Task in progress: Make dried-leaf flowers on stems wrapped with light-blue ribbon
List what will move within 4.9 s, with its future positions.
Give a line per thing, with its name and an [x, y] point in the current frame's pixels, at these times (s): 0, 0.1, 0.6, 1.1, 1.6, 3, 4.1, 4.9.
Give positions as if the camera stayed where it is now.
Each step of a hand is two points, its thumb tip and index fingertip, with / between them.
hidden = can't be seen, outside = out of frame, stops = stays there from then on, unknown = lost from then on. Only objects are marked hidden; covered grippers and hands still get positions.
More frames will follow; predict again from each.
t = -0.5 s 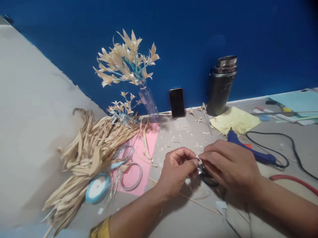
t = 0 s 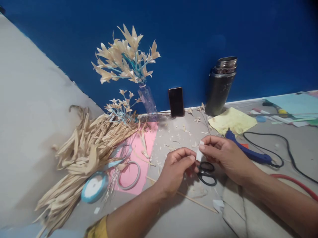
small white tape strip: [200, 153] [200, 152] [200, 157] [196, 159] [197, 158] [199, 158] [199, 158] [196, 160]
left hand: [197, 158]/[197, 159] [200, 162]/[199, 162] [194, 164]/[194, 167] [202, 162]/[196, 166] [202, 161]/[198, 164] [202, 159]/[199, 163] [201, 161]/[199, 163] [198, 163]/[196, 166]
right hand: [198, 145]/[202, 148] [197, 145]/[202, 148] [202, 154]/[195, 148] [194, 156]/[196, 159] [195, 154]/[198, 156] [195, 154]/[199, 157] [193, 156]/[197, 156] [192, 156]/[195, 159]

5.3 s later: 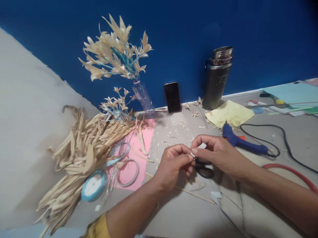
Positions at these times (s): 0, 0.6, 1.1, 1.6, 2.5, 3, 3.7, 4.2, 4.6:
left hand: [195, 157]/[192, 158] [197, 157]/[192, 158] [194, 159]/[190, 160] [189, 157]/[186, 158] [195, 156]/[194, 161] [193, 155]/[193, 160] [194, 153]/[196, 159] [196, 153]/[197, 160] [196, 155]/[198, 160]
right hand: [189, 151]/[192, 152] [191, 150]/[193, 153] [189, 151]/[192, 155] [203, 140]/[202, 142] [197, 153]/[198, 158] [198, 151]/[200, 160] [197, 152]/[196, 160] stops

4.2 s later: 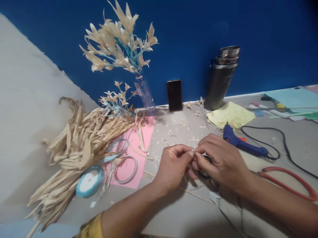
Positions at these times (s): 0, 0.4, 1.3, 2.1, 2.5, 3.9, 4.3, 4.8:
left hand: [198, 152]/[199, 159] [198, 154]/[200, 159] [195, 155]/[194, 158] [185, 140]/[191, 138] [194, 147]/[192, 150] [198, 155]/[194, 157] [195, 152]/[193, 157] [195, 151]/[192, 155]
right hand: [199, 152]/[197, 160] [199, 152]/[199, 161] [197, 150]/[197, 158] [197, 143]/[199, 150] [195, 143]/[194, 149] [196, 144]/[200, 153] [200, 134]/[200, 145] [205, 129]/[208, 137]

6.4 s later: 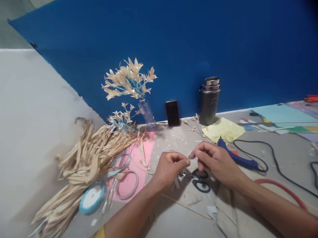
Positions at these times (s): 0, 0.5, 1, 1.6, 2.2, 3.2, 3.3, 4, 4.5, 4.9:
left hand: [191, 161]/[190, 165] [191, 160]/[188, 165] [192, 156]/[191, 164] [189, 124]/[191, 124] [181, 131]/[182, 129] [204, 135]/[196, 136] [205, 136]/[197, 137] [205, 137]/[197, 137] [202, 136]/[196, 137] [193, 135]/[195, 137]
right hand: [194, 151]/[194, 157] [193, 147]/[193, 157] [219, 123]/[216, 131] [227, 118]/[226, 126] [219, 123]/[219, 130] [214, 125]/[211, 134] [213, 126]/[209, 134] [211, 129]/[206, 134] [210, 130]/[204, 135] [204, 139]/[199, 135]

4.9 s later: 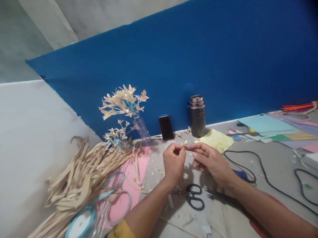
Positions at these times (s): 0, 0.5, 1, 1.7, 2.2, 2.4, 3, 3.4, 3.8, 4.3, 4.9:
small dried-leaf flower: [185, 145] [188, 143] [196, 144] [194, 146] [194, 147] [194, 146] [191, 147] [190, 146] [190, 145] [191, 147] [184, 149]
left hand: [183, 149]/[185, 151] [190, 154]/[195, 146] [198, 157]/[205, 155] [197, 150]/[191, 146] [196, 152]/[191, 152] [195, 152]/[190, 151] [193, 150]/[188, 150] [192, 149]/[187, 148] [192, 149]/[184, 148] [195, 153]/[185, 148] [195, 155]/[186, 146]
right hand: [191, 153]/[189, 149] [192, 151]/[193, 145] [196, 146]/[201, 144] [194, 150]/[198, 147] [194, 150]/[198, 146] [194, 150]/[198, 145] [194, 149]/[195, 150] [194, 150]/[193, 150] [193, 149]/[193, 149] [192, 151]/[193, 152] [191, 152]/[187, 152]

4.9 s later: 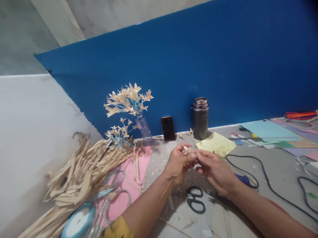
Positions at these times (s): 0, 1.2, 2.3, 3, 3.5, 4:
small dried-leaf flower: [187, 151] [195, 149] [191, 160] [187, 166] [192, 172] [193, 170]
left hand: [199, 156]/[189, 147] [198, 154]/[198, 152] [191, 163]/[192, 167] [191, 169]/[187, 170] [190, 173]/[192, 175] [194, 174]/[192, 176]
right hand: [195, 153]/[190, 153] [197, 153]/[194, 155] [191, 162]/[196, 170] [194, 162]/[191, 165] [195, 166]/[196, 172] [195, 163]/[194, 167]

